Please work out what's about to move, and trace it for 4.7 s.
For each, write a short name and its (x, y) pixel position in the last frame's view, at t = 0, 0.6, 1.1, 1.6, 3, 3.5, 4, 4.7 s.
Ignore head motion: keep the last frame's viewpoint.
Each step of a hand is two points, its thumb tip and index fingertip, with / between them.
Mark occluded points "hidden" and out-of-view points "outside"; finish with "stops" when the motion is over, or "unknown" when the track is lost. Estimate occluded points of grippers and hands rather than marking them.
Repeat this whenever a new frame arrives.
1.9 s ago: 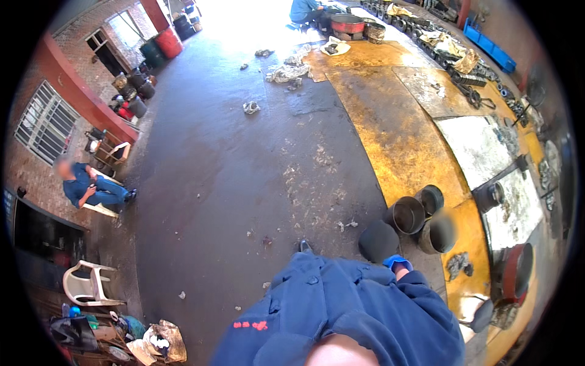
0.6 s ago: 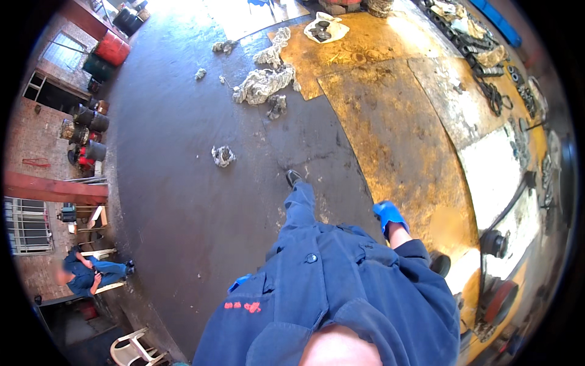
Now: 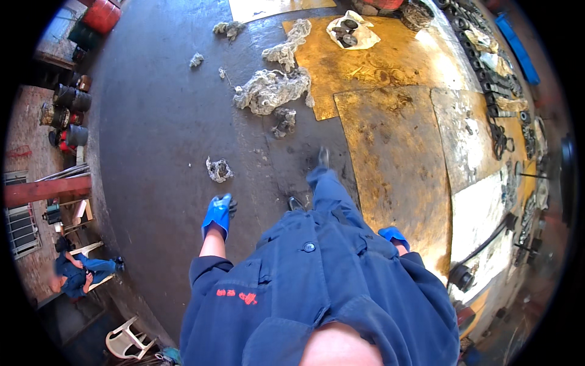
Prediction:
wad of grey cotton waste: hidden hidden hidden hidden (263, 78) (259, 74) (316, 53) (320, 44)
left hand: (228, 198)/(231, 201) (238, 139)/(242, 144) (266, 102)/(272, 105) (270, 116)/(277, 114) (270, 109)/(276, 108) (263, 112)/(269, 111) (281, 104)/(287, 107) (296, 30)/(302, 32)
right hand: (379, 233)/(380, 235) (354, 102)/(356, 108) (316, 87)/(319, 90) (289, 95)/(292, 92) (268, 77)/(266, 71) (260, 76)/(264, 75) (319, 47)/(320, 48) (348, 34)/(348, 36)

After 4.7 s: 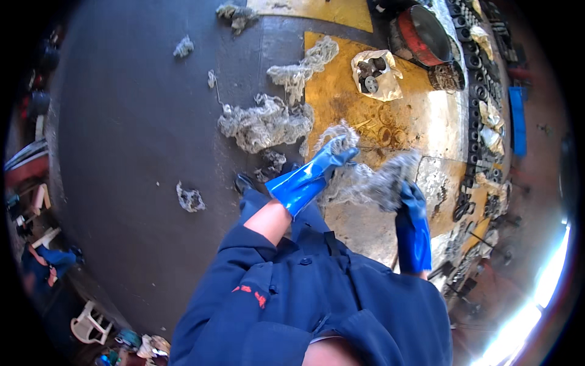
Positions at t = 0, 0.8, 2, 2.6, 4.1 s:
wad of grey cotton waste: (366, 181) (315, 262) outside outside outside
left hand: (350, 148)/(350, 137) (338, 273)/(329, 203) outside outside outside
right hand: (402, 189)/(398, 178) (418, 108)/(365, 65) outside outside outside

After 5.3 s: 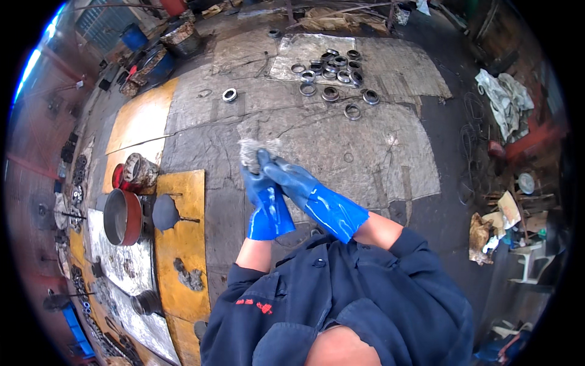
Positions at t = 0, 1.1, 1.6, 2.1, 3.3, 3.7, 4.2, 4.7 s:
wad of grey cotton waste: (257, 153) (230, 62) hidden hidden hidden (277, 68) (281, 70) (284, 71)
left hand: (260, 152)/(256, 149) (228, 63)/(231, 65) (209, 62)/(214, 66) (216, 60)/(223, 64) (264, 60)/(269, 66) (276, 66)/(280, 71) (284, 67)/(288, 71) (285, 66)/(289, 69)
right hand: (268, 171)/(260, 165) (252, 49)/(247, 51) (295, 104)/(295, 106) (267, 83)/(264, 90) (297, 64)/(295, 64) (294, 73)/(293, 72) (285, 61)/(282, 63) (285, 66)/(287, 58)

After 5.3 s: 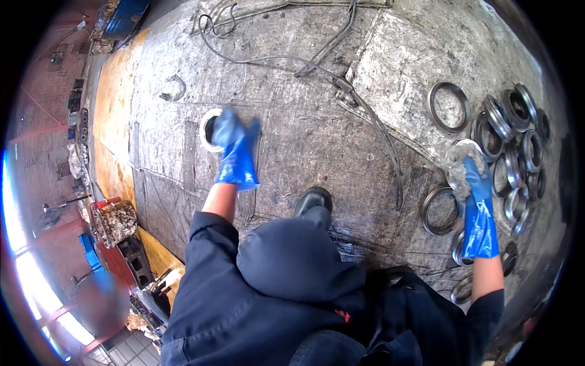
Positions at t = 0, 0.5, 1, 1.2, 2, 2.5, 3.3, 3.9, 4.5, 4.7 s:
wad of grey cotton waste: (460, 167) (462, 197) (392, 197) (399, 167) (370, 132) (373, 131) (388, 128) (423, 147) (377, 143) (379, 158)
thick grooved steel ring: (216, 130) (213, 135) (245, 134) (304, 136) (361, 153) (355, 169) (380, 164) (363, 182) (367, 169) (386, 169)
steel wire rope sling: (306, 55) (306, 55) (316, 67) (311, 53) (331, 27) stops
left hand: (254, 122)/(232, 111) (231, 138)/(221, 134) (221, 135)/(229, 132) (292, 135)/(295, 126) (365, 156)/(368, 153) (366, 168)/(368, 166) (377, 192)/(382, 178) (372, 182)/(373, 180) (372, 178)/(375, 176) (371, 198)/(373, 188)
right hand: (464, 166)/(467, 150) (468, 190)/(467, 179) (390, 204)/(400, 193) (401, 164)/(406, 160) (373, 129)/(379, 118) (387, 118)/(387, 119) (387, 123)/(395, 121) (436, 140)/(429, 134) (385, 139)/(389, 133) (400, 127)/(407, 134)

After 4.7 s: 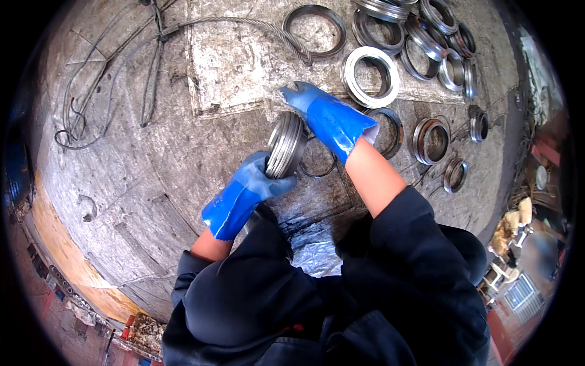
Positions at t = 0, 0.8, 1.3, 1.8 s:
wad of grey cotton waste: (267, 146) (306, 175) (294, 182) (302, 166)
thick grooved steel ring: (286, 145) (296, 134) (291, 142) (307, 138)
steel wire rope sling: (157, 41) (157, 41) (157, 41) (152, 71)
left hand: (292, 183)/(289, 170) (288, 150)/(285, 123) (242, 35)/(250, 11) (214, 86)/(219, 84)
right hand: (277, 88)/(292, 86) (293, 154)/(288, 154) (291, 155)/(286, 151) (305, 154)/(300, 145)

